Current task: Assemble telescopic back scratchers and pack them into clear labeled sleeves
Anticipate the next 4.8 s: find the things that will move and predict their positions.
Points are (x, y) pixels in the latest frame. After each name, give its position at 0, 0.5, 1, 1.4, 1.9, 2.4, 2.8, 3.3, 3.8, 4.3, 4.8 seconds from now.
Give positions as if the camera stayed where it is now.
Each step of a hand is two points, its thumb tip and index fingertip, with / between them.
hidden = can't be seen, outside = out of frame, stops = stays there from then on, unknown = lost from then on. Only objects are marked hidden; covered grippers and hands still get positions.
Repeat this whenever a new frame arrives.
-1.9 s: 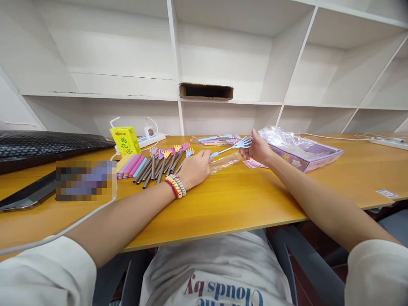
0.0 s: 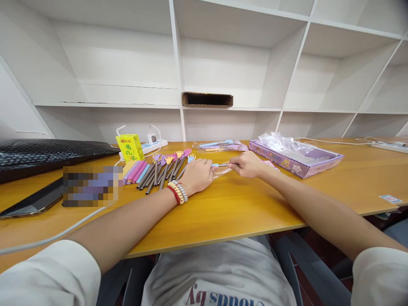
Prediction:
telescopic back scratcher with blue claw: (226, 164) (226, 163) (225, 165) (226, 164) (226, 165) (226, 145) (228, 133) (231, 131) (230, 134) (233, 134) (235, 136)
light blue handle grip: (214, 166) (212, 165) (213, 166) (213, 166) (212, 166) (193, 147) (164, 132) (146, 129) (147, 134) (154, 131) (157, 134)
left hand: (216, 168)/(210, 170) (215, 168)/(209, 169) (215, 168)/(210, 170) (215, 168)/(209, 169) (216, 168)/(209, 170) (202, 145)/(189, 151) (172, 127)/(162, 137) (153, 127)/(143, 136) (155, 130)/(147, 137) (157, 136)/(154, 131) (157, 137)/(158, 134)
right hand: (230, 166)/(235, 170) (229, 165)/(232, 168) (231, 167)/(233, 172) (231, 166)/(232, 169) (231, 167)/(230, 170) (250, 144)/(259, 150) (286, 126)/(286, 138) (312, 124)/(305, 132) (310, 126)/(304, 134) (345, 125)/(320, 125) (345, 127)/(320, 126)

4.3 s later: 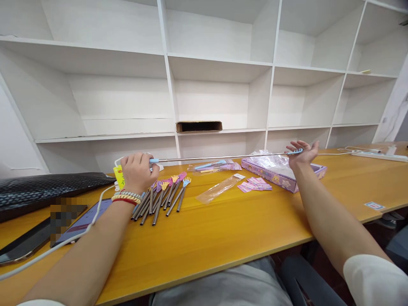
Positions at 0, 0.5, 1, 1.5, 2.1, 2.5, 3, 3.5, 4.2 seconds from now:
telescopic back scratcher with blue claw: (224, 157) (226, 159) (221, 160) (213, 175) (221, 175) (218, 167) (227, 167) (237, 166) (239, 160)
light blue handle grip: (152, 161) (155, 163) (171, 169) (194, 179) (209, 185) (210, 182) (215, 184) (215, 190) (213, 191)
left hand: (154, 165)/(152, 160) (155, 166)/(155, 163) (172, 170)/(169, 165) (191, 182)/(188, 177) (209, 190)/(210, 189) (213, 185)/(215, 181) (226, 193)/(215, 183) (226, 194)/(215, 196) (224, 196)/(218, 193)
right hand: (319, 142)/(299, 143) (319, 144)/(300, 144) (283, 138)/(267, 143) (224, 176)/(229, 171) (225, 172)/(228, 160) (205, 171)/(214, 179) (209, 170)/(226, 175) (240, 147)/(248, 155) (211, 176)/(227, 177)

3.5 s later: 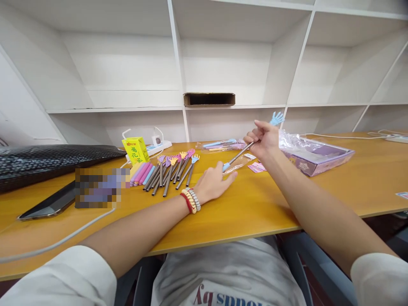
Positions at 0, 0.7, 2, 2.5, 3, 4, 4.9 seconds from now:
telescopic back scratcher with blue claw: (251, 144) (254, 136) (259, 134) (255, 127) (260, 133) (268, 119) (291, 123)
light blue handle grip: (225, 167) (223, 169) (226, 169) (226, 172) (228, 166) (232, 159) (223, 168)
left hand: (236, 172)/(224, 173) (234, 174)/(228, 170) (238, 175)/(229, 169) (245, 178)/(235, 178) (235, 174)/(229, 169) (246, 155)/(233, 172) (234, 165)/(223, 177)
right hand: (257, 121)/(266, 131) (222, 152)/(239, 155) (225, 150)/(243, 154) (223, 151)/(241, 153) (228, 146)/(245, 150) (240, 136)/(257, 138) (294, 106)/(289, 127)

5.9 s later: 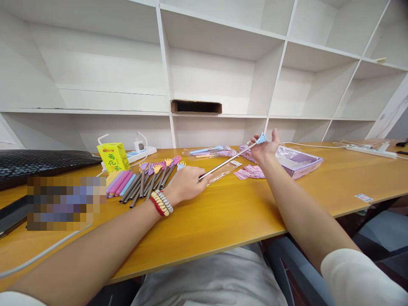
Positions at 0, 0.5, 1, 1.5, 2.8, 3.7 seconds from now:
telescopic back scratcher with blue claw: (232, 159) (218, 169) (214, 176) (207, 188) (168, 182) (168, 182)
light blue handle grip: hidden hidden hidden hidden (202, 168) (184, 148)
clear sleeve with pink label: (219, 175) (219, 175) (219, 175) (219, 175) (219, 175) (212, 181)
left hand: (211, 176)/(201, 184) (211, 179)/(200, 186) (211, 184)/(205, 188) (215, 185)/(210, 189) (201, 172)/(209, 161) (187, 151)/(184, 140)
right hand: (276, 129)/(263, 136) (236, 135)/(233, 145) (222, 152)/(230, 160) (213, 152)/(217, 162) (207, 175)/(204, 167) (198, 178)/(199, 177)

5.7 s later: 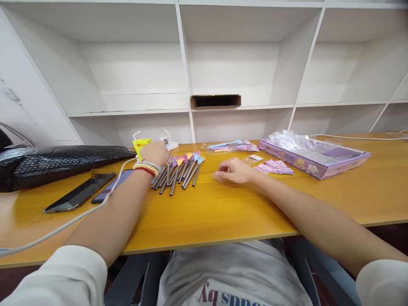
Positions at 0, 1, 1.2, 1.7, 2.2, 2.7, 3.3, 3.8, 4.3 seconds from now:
clear sleeve with pink label: (233, 170) (234, 170) (230, 170) (230, 171) (232, 169) (230, 170) (229, 177) (223, 193) (226, 201)
left hand: (170, 152)/(163, 151) (225, 181)/(223, 179) (224, 181)/(223, 180) (225, 181)/(227, 178) (228, 184)/(227, 178) (228, 186)/(227, 178) (228, 189)/(232, 183) (230, 188)/(233, 189) (228, 189)/(234, 184)
right hand: (217, 175)/(221, 177) (227, 171)/(227, 172) (235, 164)/(234, 165) (236, 166)/(236, 165) (242, 160)/(249, 149) (241, 159)/(254, 148) (239, 157)/(243, 161) (235, 164)/(237, 163) (231, 167)/(243, 169)

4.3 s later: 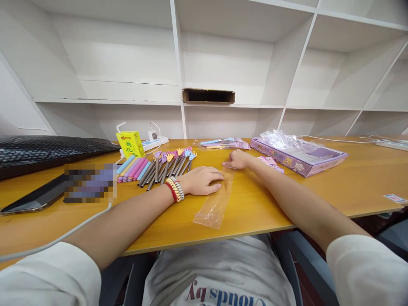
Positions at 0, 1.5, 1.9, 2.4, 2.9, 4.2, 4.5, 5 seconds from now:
clear sleeve with pink label: (216, 198) (228, 195) (229, 204) (204, 200) (244, 213) (241, 219) stops
right hand: (222, 165)/(234, 166) (221, 164)/(218, 165) (222, 170)/(212, 165) (224, 163)/(220, 166) (224, 165)/(220, 166) (221, 164)/(218, 162) stops

